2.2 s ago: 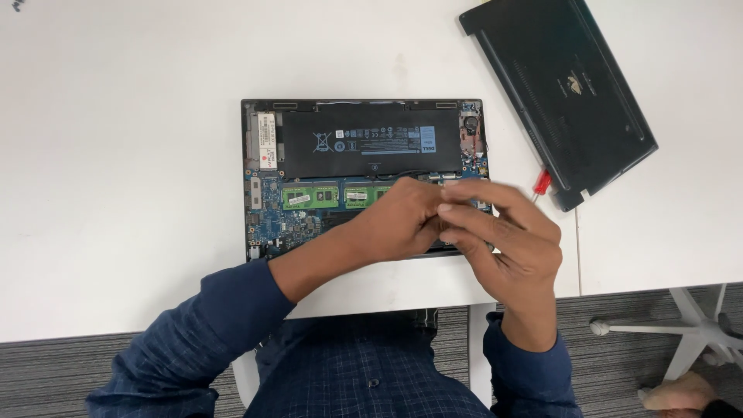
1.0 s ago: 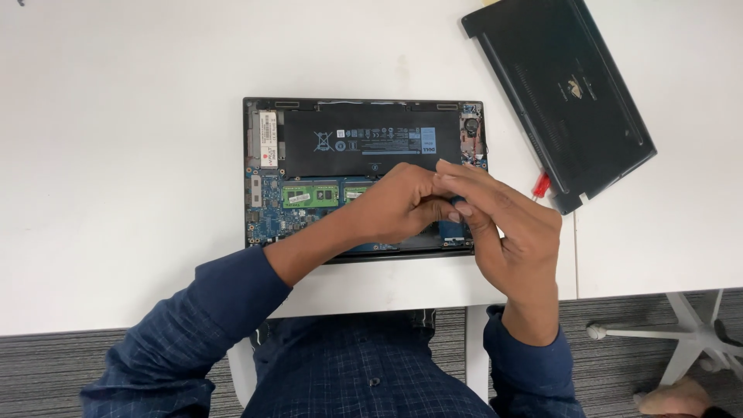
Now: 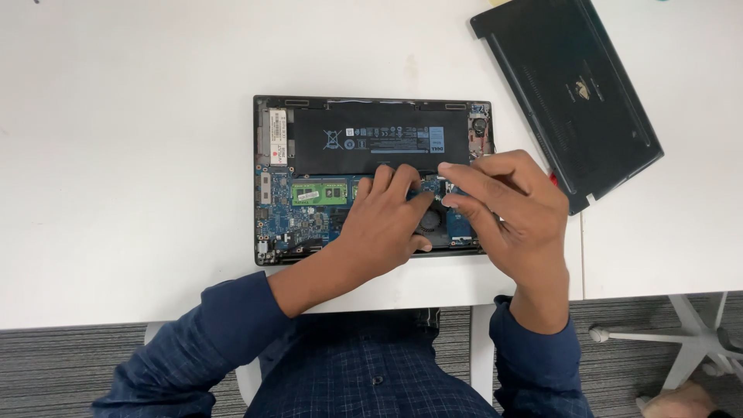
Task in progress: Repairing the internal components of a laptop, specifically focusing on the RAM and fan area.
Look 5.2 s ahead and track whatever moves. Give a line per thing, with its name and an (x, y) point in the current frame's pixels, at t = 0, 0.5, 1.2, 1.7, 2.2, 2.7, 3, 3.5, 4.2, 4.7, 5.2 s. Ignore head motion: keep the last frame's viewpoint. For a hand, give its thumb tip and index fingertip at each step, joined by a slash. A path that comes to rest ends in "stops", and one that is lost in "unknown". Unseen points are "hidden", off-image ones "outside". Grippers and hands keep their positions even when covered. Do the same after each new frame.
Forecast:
blue-handled screwdriver: (461, 201) (460, 199) (492, 200) (484, 203) (482, 203) (484, 199) (485, 199) (483, 203) (484, 204) (485, 210) (489, 212)
left hand: (426, 251)/(428, 200) (433, 258)/(430, 204) (489, 217)/(494, 175) (483, 208)/(501, 196) (481, 212)/(492, 197) (481, 211)/(504, 140) (486, 214)/(501, 125) (473, 210)/(501, 115) (497, 232)/(499, 109) (452, 238)/(471, 162) (432, 260)/(427, 207)
right hand: (445, 200)/(450, 167) (455, 206)/(461, 186) (484, 197)/(537, 203) (502, 198)/(501, 180) (475, 211)/(490, 175) (490, 195)/(501, 166) (494, 202)/(511, 179) (490, 205)/(501, 177) (488, 210)/(506, 184) (494, 215)/(495, 193) (506, 220)/(506, 193)

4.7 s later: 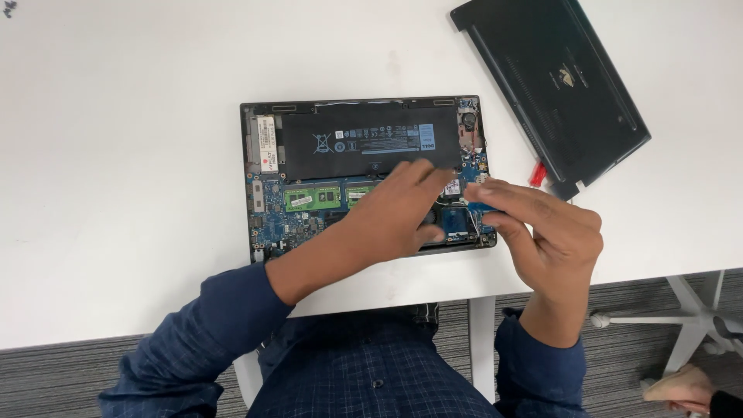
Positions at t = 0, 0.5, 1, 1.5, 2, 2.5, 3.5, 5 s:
blue-handled screwdriver: (475, 207) (479, 209) (489, 214) (477, 199) (480, 197) (494, 209) (493, 236) (422, 228)
left hand: (445, 235)/(460, 159) (426, 258)/(419, 205) (419, 250)/(419, 200) (476, 218)/(472, 203) (487, 218)/(487, 194) (452, 227)/(463, 195) (372, 252)/(370, 219) (281, 256)/(278, 237)
right hand: (484, 211)/(484, 189) (496, 216)/(495, 188) (471, 207)/(509, 204) (484, 198)/(496, 172) (491, 198)/(515, 175) (511, 210)/(538, 193) (526, 234)/(553, 218) (449, 225)/(481, 206)

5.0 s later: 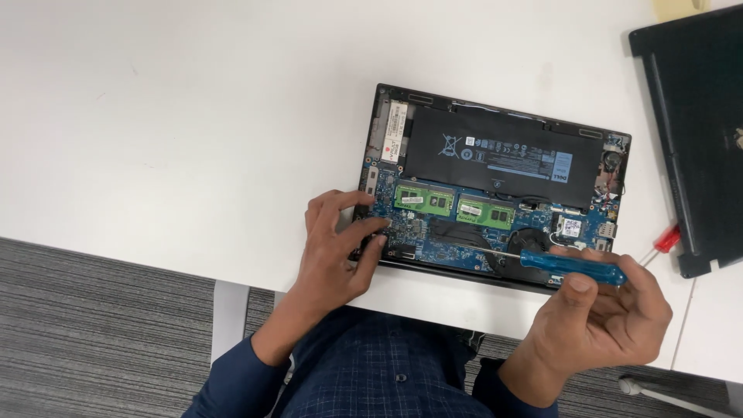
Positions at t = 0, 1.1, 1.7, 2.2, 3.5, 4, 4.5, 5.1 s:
blue-handled screwdriver: (541, 261) (533, 264) (446, 297) (448, 297) (445, 299) (444, 298) (450, 301) (452, 295)
left hand: (379, 238)/(383, 220) (375, 246)/(376, 236) (331, 247)/(346, 228) (337, 245)/(349, 229) (356, 216)/(352, 210) (356, 220)/(353, 213) (368, 193)/(369, 145) (357, 179)/(369, 156)
right hand: (580, 271)/(621, 261) (588, 237)/(583, 220) (414, 288)/(396, 247) (412, 291)/(401, 246) (412, 285)/(407, 246) (411, 286)/(404, 248) (416, 287)/(415, 247) (421, 273)/(430, 235)

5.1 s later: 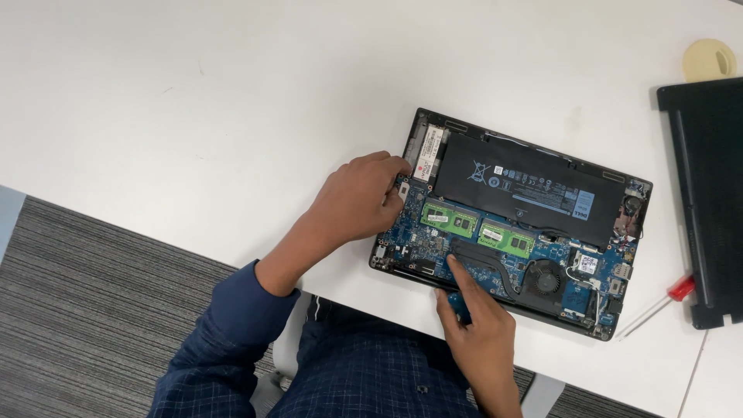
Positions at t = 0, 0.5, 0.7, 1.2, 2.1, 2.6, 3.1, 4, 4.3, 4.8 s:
blue-handled screwdriver: (468, 319) (465, 317) (464, 317) (464, 316) (462, 317) (521, 317) (659, 333) (737, 362) (740, 373) outside
left hand: (389, 195)/(403, 176) (393, 185)/(405, 163) (396, 184)/(406, 163) (406, 175)/(411, 166) (428, 145)/(420, 134) (445, 179)/(439, 158) (497, 308)/(508, 281) (528, 332)/(542, 238) (517, 338)/(541, 239) (547, 300)/(609, 203)
right hand: (439, 293)/(452, 258) (436, 293)/(449, 258) (436, 293)/(449, 258) (436, 293)/(449, 258) (434, 294)/(447, 257) (486, 300)/(489, 270) (721, 383)/(694, 321) (709, 368)/(730, 371) outside outside

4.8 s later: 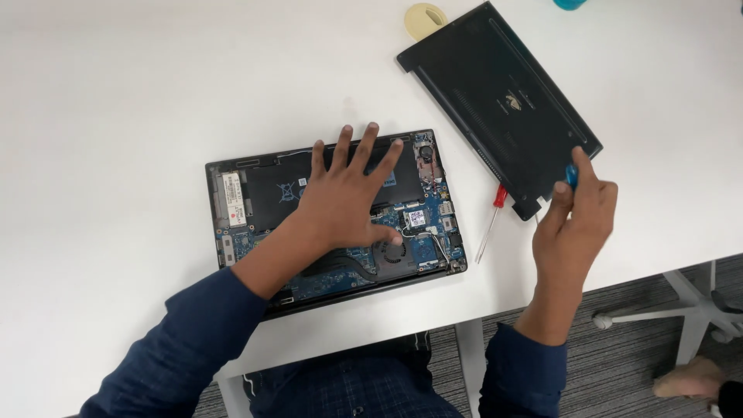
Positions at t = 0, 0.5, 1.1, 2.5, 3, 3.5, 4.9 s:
blue-handled screwdriver: (571, 189) (593, 197) (498, 220) (436, 268) (440, 266) (475, 215) (459, 212)
laptop with exposed internals: (334, 221) (334, 221) (325, 228) (320, 239) stops
left hand: (402, 250)/(398, 147) (425, 247)/(421, 162) (413, 260)/(410, 178) (382, 252)/(371, 252) (379, 251)/(371, 255) stops
right hand: (567, 179)/(577, 157) (589, 197)/(610, 188) (494, 212)/(498, 197) (408, 259)/(414, 252) (414, 257)/(415, 253) (520, 201)/(488, 218) (467, 207)/(463, 207)

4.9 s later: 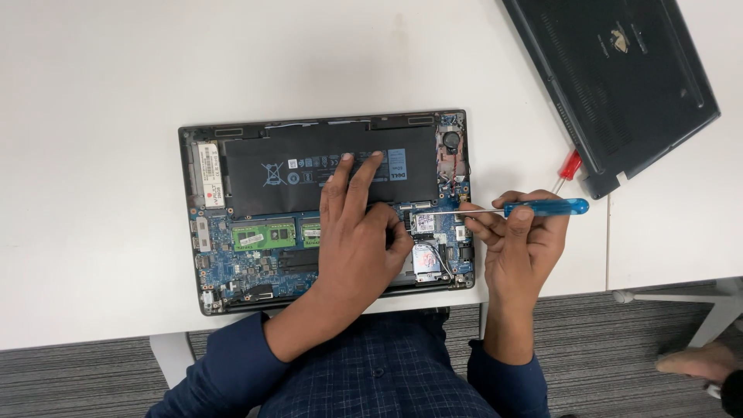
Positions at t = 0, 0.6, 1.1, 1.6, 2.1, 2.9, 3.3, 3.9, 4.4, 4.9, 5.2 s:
blue-handled screwdriver: (511, 210) (506, 208) (504, 205) (505, 201) (528, 212) (549, 211) (476, 197) stops
red-handled screwdriver: (558, 186) (558, 186) (558, 186) (558, 186) (558, 186) (558, 186) (554, 187) (558, 215) (502, 207) stops
right hand: (524, 205)/(519, 197) (522, 199)/(511, 197) (517, 198)/(511, 196) (513, 194)/(508, 192) (549, 201)/(537, 197) (553, 196)/(549, 197) (526, 187)/(543, 198) (514, 223)/(508, 230) (451, 209)/(447, 207) stops

